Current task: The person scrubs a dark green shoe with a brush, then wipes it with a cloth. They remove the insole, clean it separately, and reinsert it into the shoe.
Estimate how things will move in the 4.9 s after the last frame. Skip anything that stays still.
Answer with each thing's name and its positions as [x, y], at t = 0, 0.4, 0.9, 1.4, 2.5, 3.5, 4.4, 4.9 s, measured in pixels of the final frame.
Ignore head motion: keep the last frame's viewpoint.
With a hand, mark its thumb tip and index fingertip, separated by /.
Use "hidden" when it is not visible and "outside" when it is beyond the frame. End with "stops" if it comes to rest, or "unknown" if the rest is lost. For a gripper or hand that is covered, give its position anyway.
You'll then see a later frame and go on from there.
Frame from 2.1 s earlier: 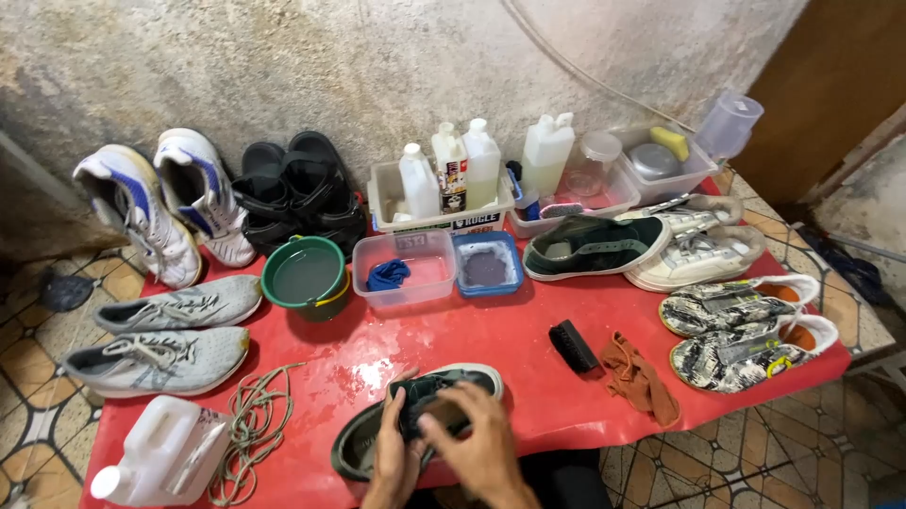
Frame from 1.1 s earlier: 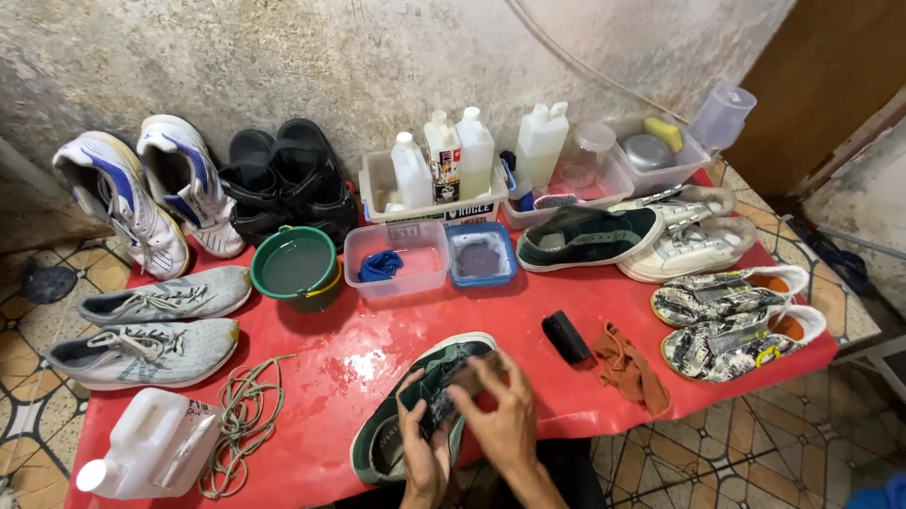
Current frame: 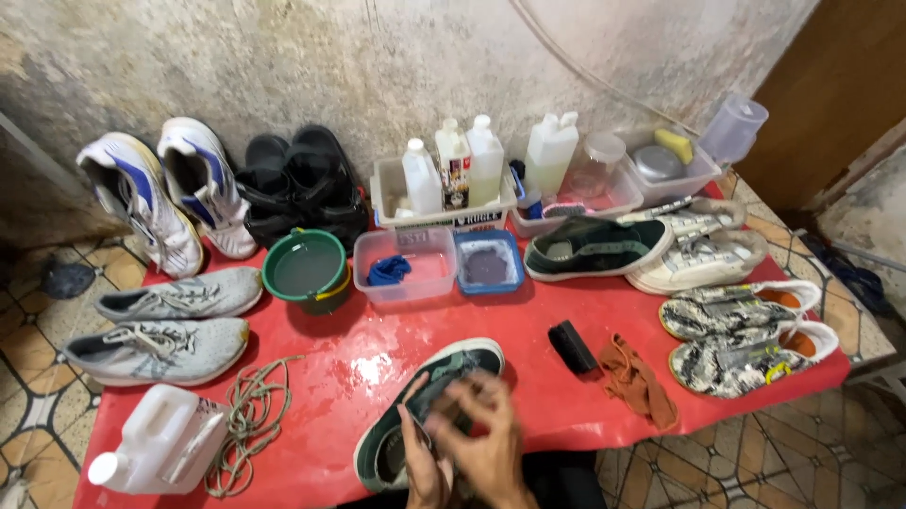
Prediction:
wooden scrub brush: [456, 403] [464, 387] [463, 392] [463, 412] [465, 386] [469, 384] [440, 396] [433, 387]
left hand: [398, 406]/[428, 376] [402, 403]/[418, 369] [401, 404]/[415, 368] [402, 400]/[417, 366] [405, 381]/[406, 350] [408, 385]/[415, 354] [402, 389]/[409, 354] [412, 396]/[437, 374]
right hand: [433, 422]/[447, 392] [442, 405]/[463, 371] [442, 412]/[459, 376] [442, 449]/[448, 403] [448, 410]/[456, 374] [450, 405]/[461, 371] [423, 421]/[435, 381] [413, 411]/[422, 371]

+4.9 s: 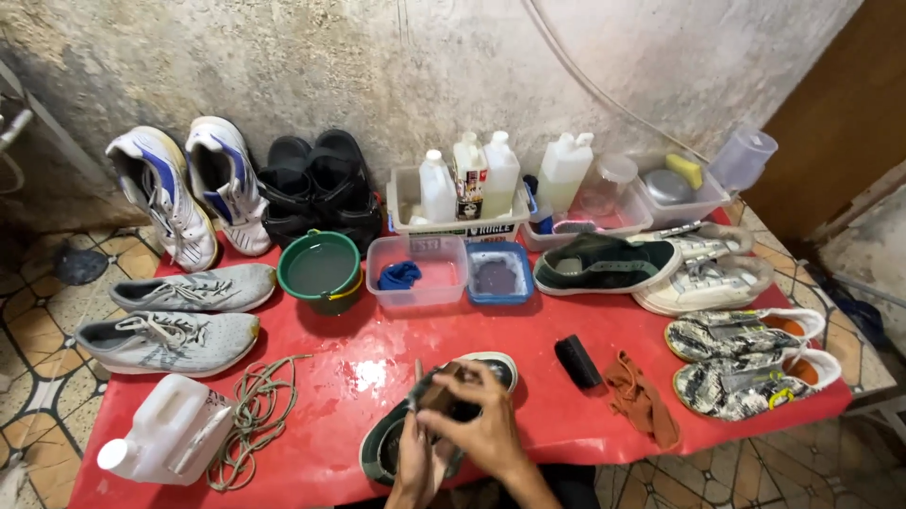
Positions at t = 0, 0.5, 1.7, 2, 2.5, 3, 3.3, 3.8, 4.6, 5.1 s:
wooden scrub brush: [443, 394] [465, 396] [456, 404] [462, 397] [464, 391] [462, 393] [483, 380] [478, 381] [476, 384] [481, 375]
left hand: [421, 402]/[446, 382] [427, 389]/[461, 383] [431, 372]/[458, 370] [428, 375]/[458, 369] [423, 375]/[461, 373] [423, 372]/[459, 381] [425, 371]/[464, 379] [422, 371]/[459, 378] [425, 370]/[463, 369] [425, 369]/[464, 370]
right hand: [423, 416]/[433, 377] [451, 424]/[454, 385] [440, 441]/[452, 398] [450, 424]/[465, 386] [456, 413]/[471, 374] [450, 417]/[468, 381] [460, 402]/[487, 366] [456, 406]/[483, 367] [455, 406]/[479, 369] [461, 399]/[483, 362]

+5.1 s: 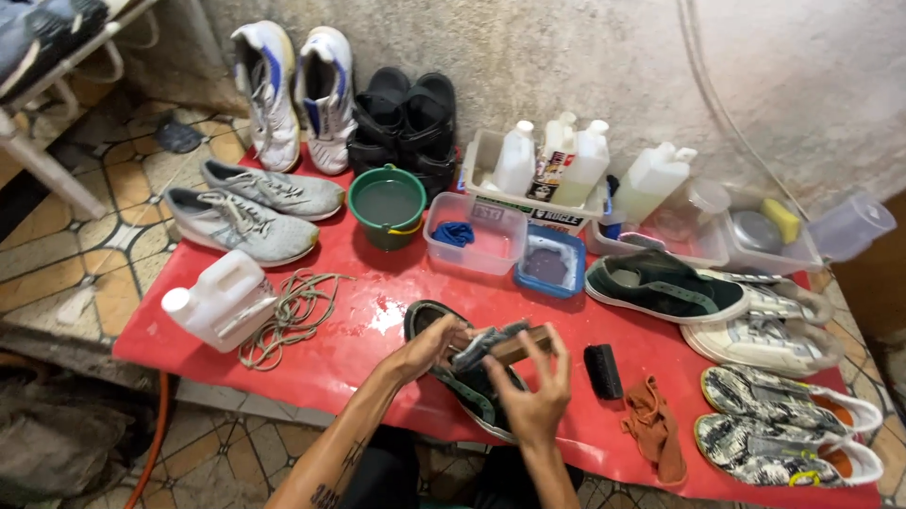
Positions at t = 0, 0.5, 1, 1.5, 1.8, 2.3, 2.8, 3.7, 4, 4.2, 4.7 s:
wooden scrub brush: [515, 345] [505, 350] [511, 347] [507, 347] [483, 363] [489, 362] [485, 359] [492, 354] [498, 359] [496, 361] [498, 349]
left hand: [461, 323]/[496, 338] [461, 324]/[486, 345] [460, 322]/[478, 343] [458, 324]/[472, 342] [455, 316]/[481, 342] [459, 320]/[476, 341] [458, 322]/[473, 340] [455, 325]/[478, 342] [460, 329]/[484, 342] [458, 328]/[491, 337] [458, 325]/[472, 344]
right hand: [488, 361]/[521, 333] [478, 367]/[515, 339] [483, 363]/[521, 335] [478, 366]/[514, 337] [455, 381]/[468, 368] [462, 376]/[500, 336] [461, 379]/[486, 346] [474, 375]/[504, 341] [473, 379]/[502, 345] [472, 383]/[501, 348] [478, 371]/[505, 336]

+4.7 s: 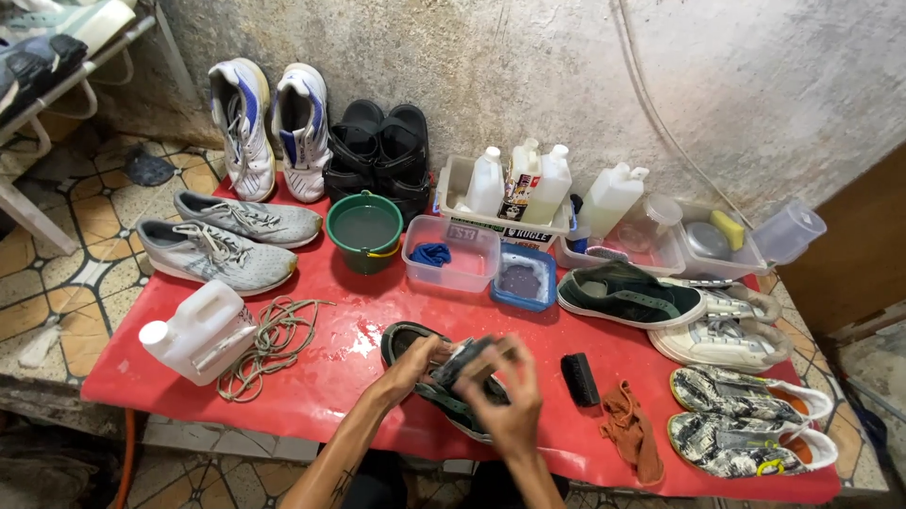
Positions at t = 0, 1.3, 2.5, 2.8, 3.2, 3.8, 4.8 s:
wooden scrub brush: [480, 362] [462, 381] [487, 370] [473, 379] [474, 373] [476, 370] [482, 370]
left hand: [440, 341]/[455, 359] [439, 343]/[461, 359] [441, 340]/[468, 347] [442, 341]/[464, 359] [439, 342]/[470, 349] [443, 342]/[462, 360] [439, 342]/[464, 349]
right hand: [462, 384]/[486, 349] [443, 409]/[462, 372] [464, 388]/[494, 357] [452, 404]/[473, 367] [455, 398]/[497, 348] [459, 393]/[482, 355] [455, 385]/[489, 357]

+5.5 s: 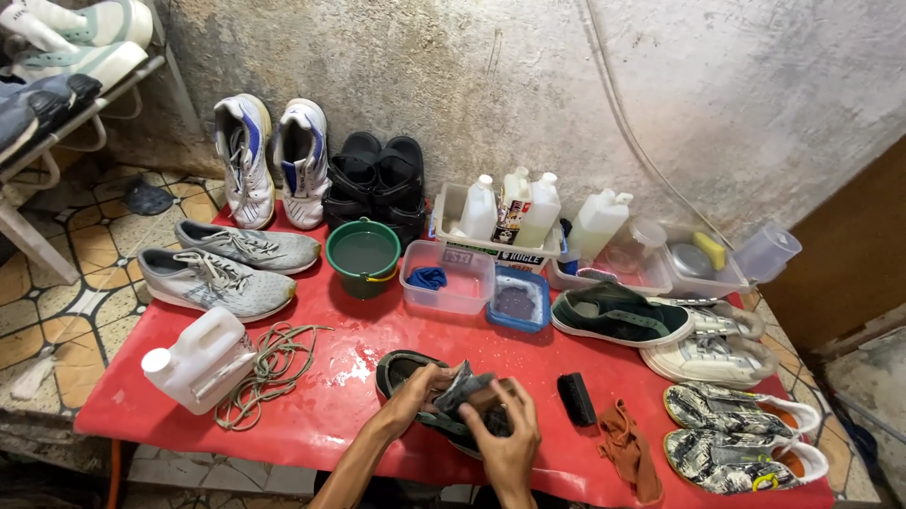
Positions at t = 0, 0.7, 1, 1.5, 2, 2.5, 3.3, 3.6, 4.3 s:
wooden scrub brush: [481, 394] [468, 401] [479, 385] [463, 404] [465, 406] [479, 392] [479, 388] [484, 380] [469, 400]
right hand: [467, 409]/[493, 382] [449, 423]/[458, 401] [463, 407]/[489, 368] [447, 430]/[463, 394] [439, 435]/[461, 395] [454, 414]/[482, 378] [463, 407]/[484, 370] [463, 402]/[491, 369] [448, 430]/[470, 387]

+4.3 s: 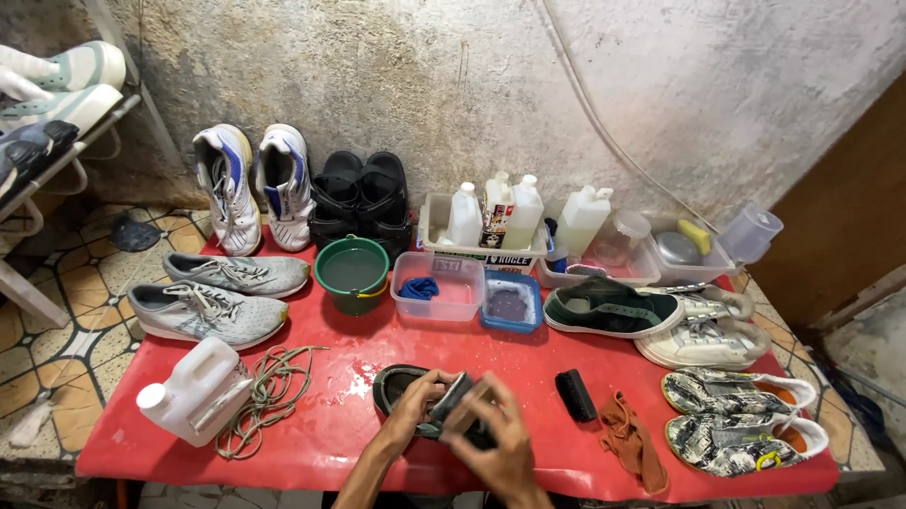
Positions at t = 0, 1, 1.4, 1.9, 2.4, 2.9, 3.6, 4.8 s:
wooden scrub brush: [466, 406] [466, 414] [485, 405] [480, 404] [468, 404] [470, 396] [464, 399] [455, 406]
right hand: [447, 438]/[465, 393] [436, 440]/[464, 411] [461, 423]/[488, 396] [458, 423]/[486, 399] [456, 429]/[477, 396] [461, 412]/[480, 380] [449, 417]/[470, 387] [441, 432]/[459, 403]

